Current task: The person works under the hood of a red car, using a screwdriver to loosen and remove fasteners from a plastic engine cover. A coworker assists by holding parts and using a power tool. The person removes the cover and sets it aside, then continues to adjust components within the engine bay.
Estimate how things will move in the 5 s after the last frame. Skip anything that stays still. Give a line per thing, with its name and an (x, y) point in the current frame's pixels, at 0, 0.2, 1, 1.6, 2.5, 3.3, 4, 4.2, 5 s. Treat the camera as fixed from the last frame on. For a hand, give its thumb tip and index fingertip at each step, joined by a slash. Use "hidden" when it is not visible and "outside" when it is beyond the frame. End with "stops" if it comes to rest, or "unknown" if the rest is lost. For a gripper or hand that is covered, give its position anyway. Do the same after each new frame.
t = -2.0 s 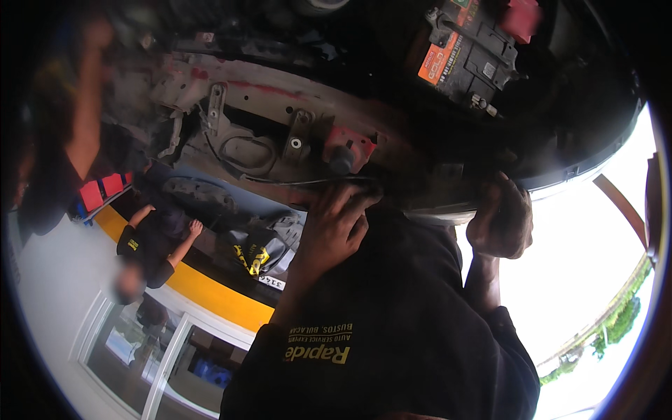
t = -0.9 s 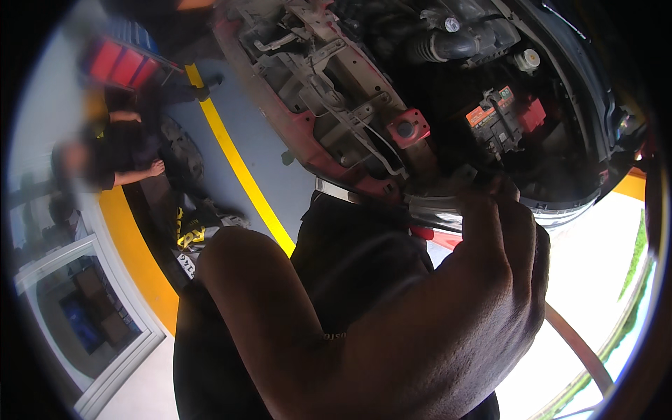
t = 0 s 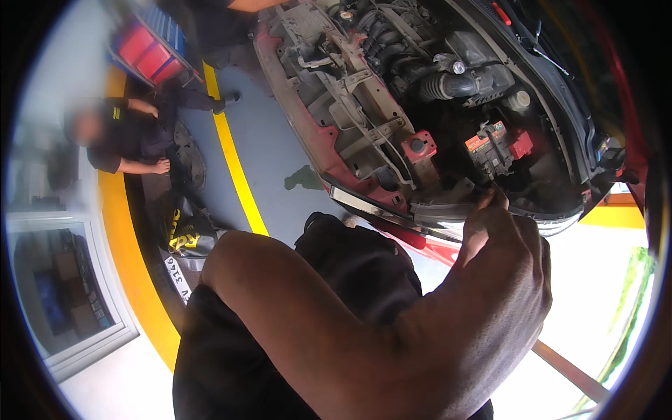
left hand: (488, 253)/(494, 246) (461, 286)/(458, 281) (492, 292)/(490, 276) (468, 332)/(489, 306) (293, 113)/(274, 122) (299, 114)/(283, 122) stops
right hand: (491, 191)/(494, 186) (487, 190)/(492, 185) (476, 189)/(479, 183) (480, 189)/(483, 182) (477, 192)/(482, 183) (481, 191)/(485, 184) stops

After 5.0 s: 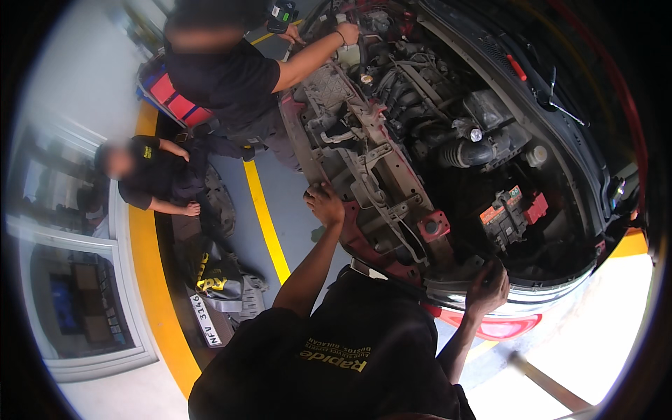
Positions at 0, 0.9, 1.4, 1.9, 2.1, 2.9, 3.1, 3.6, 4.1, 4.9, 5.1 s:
blue-handled ratchet wrench: (552, 94) (552, 94) (552, 94) (552, 94) (552, 94) (552, 94) (552, 94) hidden hidden (580, 123) (594, 126)
left hand: (325, 183)/(311, 187) (324, 183)/(311, 188) (324, 183)/(311, 188) (324, 183)/(311, 187) (324, 183)/(312, 187) (325, 183)/(312, 187) (319, 184)/(309, 186) (396, 325)/(518, 341) (421, 369)/(529, 380) (348, 246)/(353, 234) (359, 249)/(363, 236)
right hand: (493, 263)/(497, 257) (493, 264)/(497, 257) (493, 263)/(497, 257) (493, 263)/(497, 257) (493, 262)/(497, 257) (492, 263)/(496, 256) (491, 263)/(493, 257) (487, 263)/(491, 256) (533, 216)/(539, 213) (549, 99)/(558, 99) (565, 102)/(574, 101)

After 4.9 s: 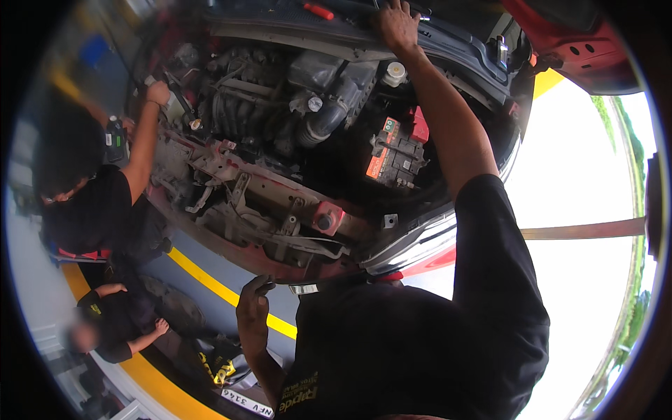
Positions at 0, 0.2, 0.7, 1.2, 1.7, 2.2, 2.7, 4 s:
blue-handled ratchet wrench: (418, 17) (430, 10) (332, 208) (334, 210) (349, 235) (336, 215) (336, 228) (342, 166)
left hand: (264, 296)/(265, 279) (273, 293)/(272, 276) (270, 215)/(289, 194) (302, 202)/(307, 189) (323, 244)/(318, 228) (284, 191)/(298, 206) (289, 221)/(305, 251) (354, 242)/(346, 230)
right hand: (374, 15)/(384, 9) (388, 8)/(398, 0) (362, 226)/(356, 226) (361, 218)/(353, 215) (364, 223)/(351, 218) (346, 219)/(344, 202) (347, 224)/(340, 214) (335, 185)/(338, 185)

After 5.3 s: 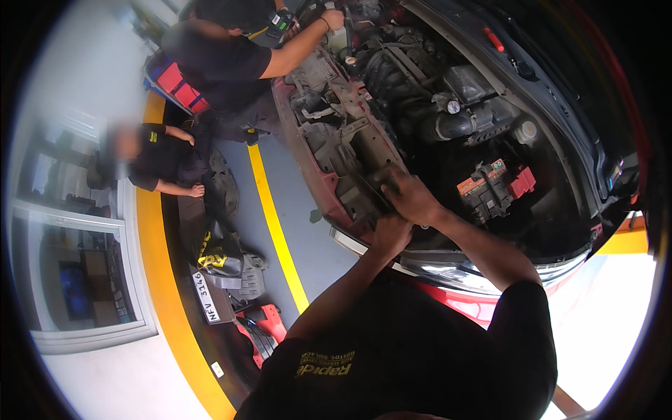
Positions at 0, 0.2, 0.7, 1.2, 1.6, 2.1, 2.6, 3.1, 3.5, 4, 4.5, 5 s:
blue-handled ratchet wrench: (394, 189) (393, 192) (388, 200) (385, 223) (394, 205) (412, 196) (440, 173) (406, 199) (408, 192) (445, 173) (398, 197) (421, 176)
left hand: (404, 230)/(409, 218) (409, 225)/(414, 213) (409, 226)/(416, 214) (412, 226)/(416, 214) (415, 220)/(417, 208) (415, 221)/(417, 215) (416, 219)/(420, 212) (411, 224)/(416, 216) (414, 218)/(415, 214) stops
right hand: (391, 184)/(388, 176) (392, 183)/(388, 172) (383, 191)/(376, 184) (388, 223)/(371, 204) (396, 209)/(394, 189) (408, 198)/(403, 182) (426, 181)/(421, 176) (407, 199)/(408, 187) (404, 200)/(403, 189) (424, 185)/(424, 173) (404, 201)/(402, 188) (410, 194)/(411, 179)

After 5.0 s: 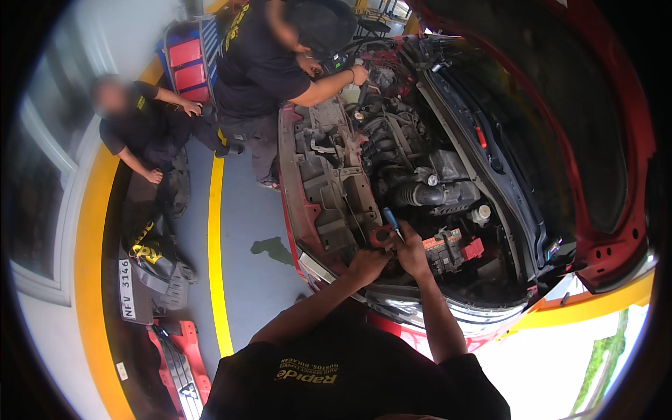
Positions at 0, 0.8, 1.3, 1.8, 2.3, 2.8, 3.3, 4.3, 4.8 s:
blue-handled ratchet wrench: (396, 227) (400, 227) (397, 229) (378, 254) (408, 230) (374, 256) (376, 253) (373, 269) (402, 228)
right hand: (388, 237)/(391, 226) (398, 244)/(397, 235) (398, 250)/(397, 244) (396, 252)/(397, 249) (401, 253)/(406, 250) (393, 256)/(397, 251) (397, 253)/(402, 252) (390, 254)/(394, 247) (401, 252)/(404, 248)

